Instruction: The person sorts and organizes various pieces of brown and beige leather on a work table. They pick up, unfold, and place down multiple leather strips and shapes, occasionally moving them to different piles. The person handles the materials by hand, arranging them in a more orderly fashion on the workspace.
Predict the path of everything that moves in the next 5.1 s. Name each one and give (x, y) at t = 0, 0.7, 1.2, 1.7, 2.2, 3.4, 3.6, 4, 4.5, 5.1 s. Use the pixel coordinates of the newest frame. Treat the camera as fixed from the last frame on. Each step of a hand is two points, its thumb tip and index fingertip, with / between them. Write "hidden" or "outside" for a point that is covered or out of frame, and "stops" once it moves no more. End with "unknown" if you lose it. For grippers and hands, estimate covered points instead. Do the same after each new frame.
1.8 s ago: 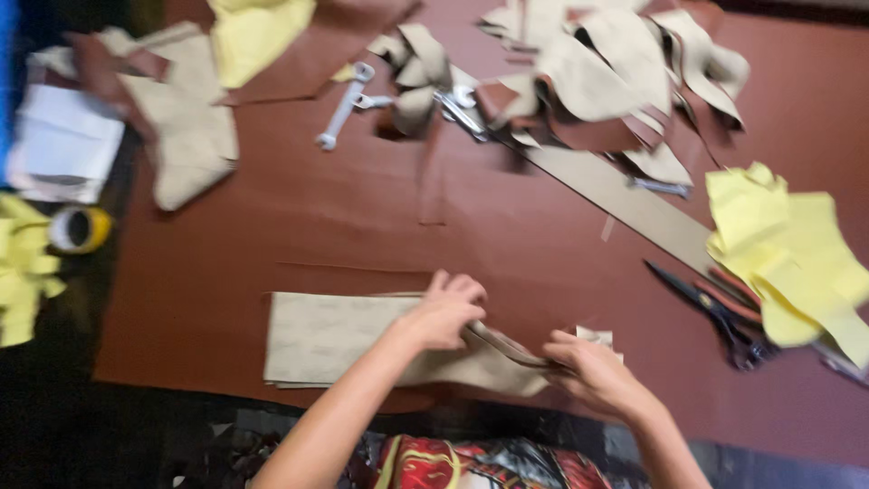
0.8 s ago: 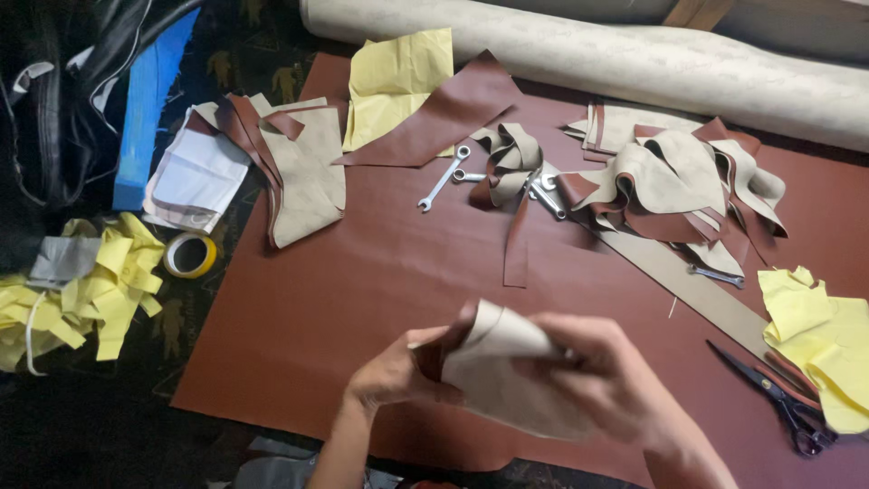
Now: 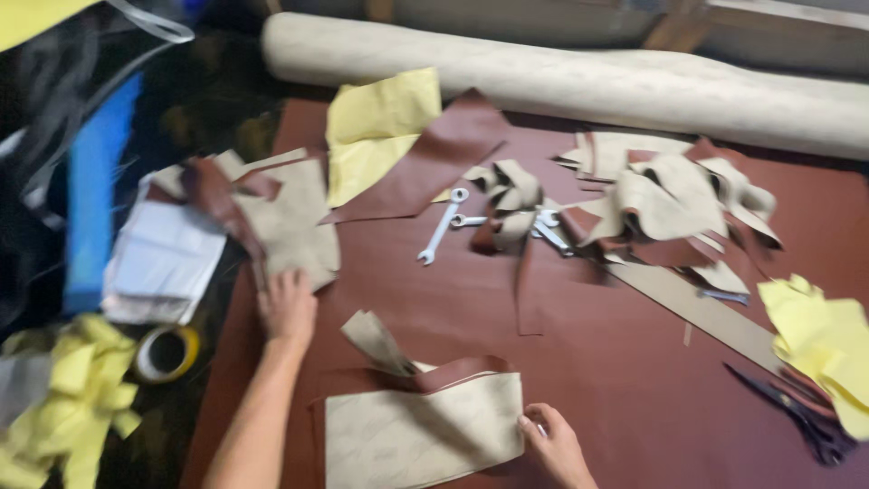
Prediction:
stack of wide folded leather panels: (424, 424) hidden hidden hidden hidden (422, 399) (356, 367) (298, 308) (322, 305) (322, 305)
stack of tapered leather panels: (282, 220) (527, 412) outside outside outside hidden hidden hidden hidden hidden
long leather strip: (527, 272) (527, 272) (527, 272) (527, 272) (527, 272) (527, 272) (527, 272) (527, 272) (536, 228) (606, 387)
long leather strip: (505, 201) (505, 201) (505, 201) (505, 201) (505, 201) (505, 201) (505, 201) (505, 201) (505, 201) (455, 269)
white marking pen: hidden hidden hidden hidden hidden (689, 462) (657, 455) (654, 306) (672, 296) (672, 296)
left hand: (307, 292)/(298, 268) (511, 419)/(531, 389) outside/(798, 479) (646, 451)/(650, 418) (695, 483)/(694, 437) (498, 392)/(463, 364) (441, 350)/(413, 324) (396, 304)/(370, 272) (507, 328)/(499, 304) (458, 308)/(470, 302)
right hand: (522, 420)/(526, 413) (561, 479)/(546, 430) outside outside outside (655, 449)/(658, 448) (630, 446)/(632, 445) (641, 316)/(650, 309) (526, 280)/(534, 276) outside/(681, 486)

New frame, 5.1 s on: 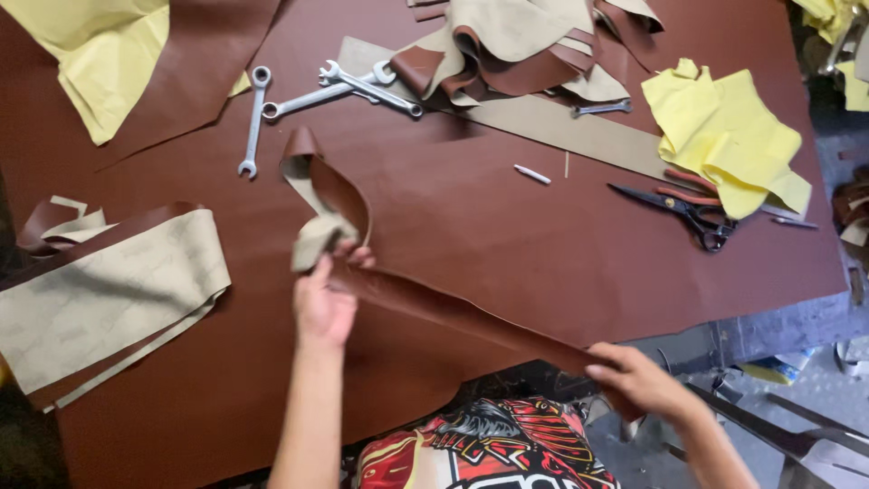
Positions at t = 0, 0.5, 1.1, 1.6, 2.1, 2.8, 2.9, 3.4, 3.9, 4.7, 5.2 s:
long leather strip: (468, 319) (482, 303) (504, 303) stops
long leather strip: (319, 204) (309, 232) (333, 256) (443, 324) (541, 326) (558, 375) (542, 356) (490, 312) (505, 315) stops
left hand: (322, 254)/(339, 241) (273, 340)/(271, 331) (352, 267)/(335, 247) (401, 382)/(410, 362) (513, 382)/(512, 314) (424, 386)/(427, 387) (392, 370)/(393, 372) (315, 374)/(322, 366) (325, 381)/(325, 358) (341, 372)/(332, 363) (336, 373)/(326, 355)
right hand: (587, 369)/(585, 364) (667, 283)/(667, 274) (571, 283)/(568, 260) (514, 305)/(482, 304) (610, 355)/(606, 366) (727, 381)/(697, 367) (717, 362)/(700, 350) (682, 284)/(659, 250) (702, 284)/(691, 240) (629, 295)/(628, 281) (635, 303)/(641, 276)

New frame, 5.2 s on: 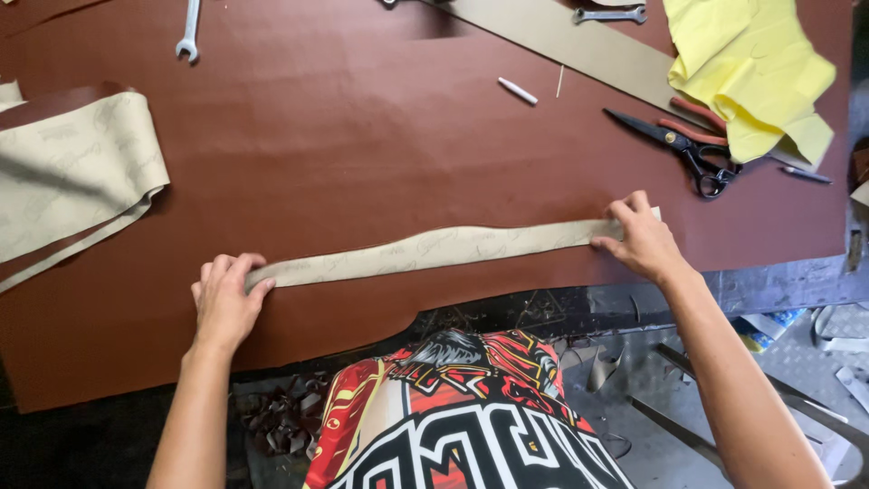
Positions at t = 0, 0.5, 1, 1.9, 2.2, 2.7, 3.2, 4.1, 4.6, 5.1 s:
long leather strip: (455, 246) (453, 250) (455, 249) (467, 251) (468, 249) (458, 247) (464, 251) (485, 249) (480, 245) (483, 234)
left hand: (271, 282)/(262, 262) (260, 271)/(262, 260) (262, 268)/(255, 268) (263, 272)/(253, 263) (265, 273)/(254, 267) (269, 280)/(251, 259) (270, 287)/(253, 267) (466, 276)/(455, 225) (438, 265)/(429, 226) (304, 263)/(295, 238)
right hand: (597, 242)/(608, 214) (633, 237)/(640, 240) (637, 240)/(639, 238) (552, 252)/(555, 238) (552, 250)/(557, 234) (595, 246)/(605, 224) (631, 233)/(636, 218) (631, 262)/(640, 226) (635, 258)/(641, 228) (650, 246)/(660, 218)

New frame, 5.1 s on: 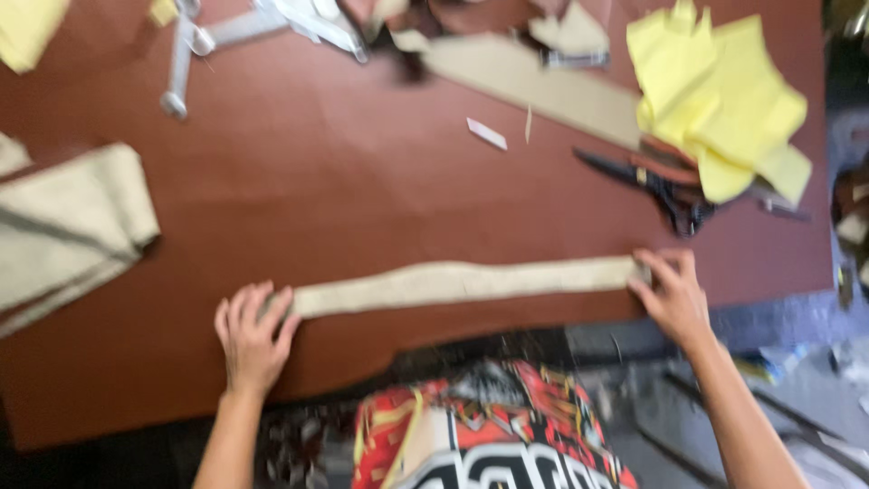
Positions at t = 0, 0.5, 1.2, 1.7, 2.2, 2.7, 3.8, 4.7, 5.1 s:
long leather strip: (455, 283) (615, 298) stops
folded curved leather pieces: hidden outside (460, 5) outside outside stops
stack of pointed leather pieces: hidden hidden outside outside outside outside (278, 26) (214, 4) (214, 4)
left hand: (295, 315)/(287, 292) (297, 252)/(295, 241) (433, 55)/outside outside outside outside (226, 18)/outside outside outside
right hand: (633, 285)/(640, 256) (593, 269)/(596, 253) (500, 259)/(498, 244) (493, 218)/(489, 206) (474, 216)/(474, 199) (468, 229)/(471, 207) (475, 217)/(480, 198) (466, 233)/(468, 214) (471, 216)/(473, 197)

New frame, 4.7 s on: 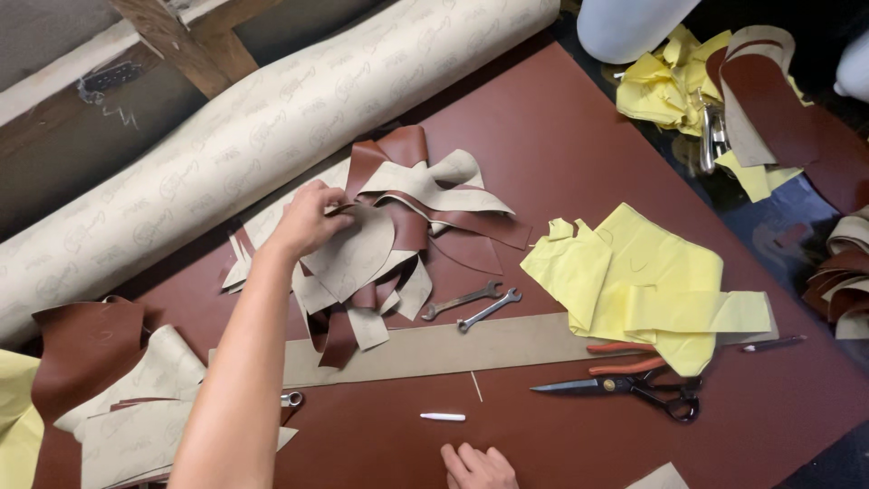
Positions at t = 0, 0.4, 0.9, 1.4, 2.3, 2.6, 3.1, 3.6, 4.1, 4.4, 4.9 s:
rounded leather piece: (350, 247) (393, 299) outside (391, 475) outside outside outside outside outside outside hidden
rounded leather piece: hidden (344, 356) outside outside outside outside (358, 462) (421, 433) hidden hidden hidden
left hand: (349, 221)/(344, 206) (348, 301)/(340, 278) outside/(336, 465) outside/(279, 483) outside outside outside (410, 456)/(398, 436) (458, 453)/(434, 427) (473, 458)/(448, 429) (406, 454)/(377, 436)
right hand: (457, 465)/(448, 447) (448, 463)/(439, 445) outside/(384, 453) (393, 461)/(394, 443) outside outside outside/(328, 479) (457, 471)/(452, 438) outside (708, 285)/(699, 273) (450, 249)/(455, 207)

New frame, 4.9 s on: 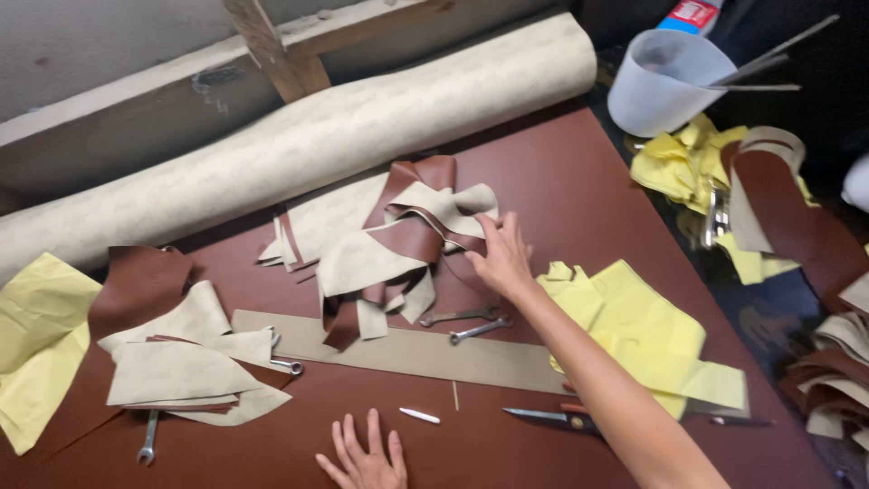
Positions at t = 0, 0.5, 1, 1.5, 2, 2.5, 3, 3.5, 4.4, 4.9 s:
long leather strip: (445, 206) (424, 183) (390, 167) (379, 419) (364, 472) (378, 481) (373, 475) outside outside outside
long leather strip: (459, 239) (450, 217) (363, 210) (393, 472) outside (369, 466) (369, 466) (369, 466) (369, 466) (386, 461)
left hand: (393, 432)/(371, 410) (383, 429)/(361, 406) (362, 418)/(340, 396) (272, 444)/(340, 360) outside/(187, 485) outside outside outside outside outside
right hand: (469, 254)/(480, 218) (441, 187)/(441, 179) (413, 154)/(404, 151) outside/(469, 463) (521, 450)/(519, 434) (524, 477)/(505, 454) (535, 442)/(533, 430) outside/(556, 484) outside (497, 435)/(493, 411)

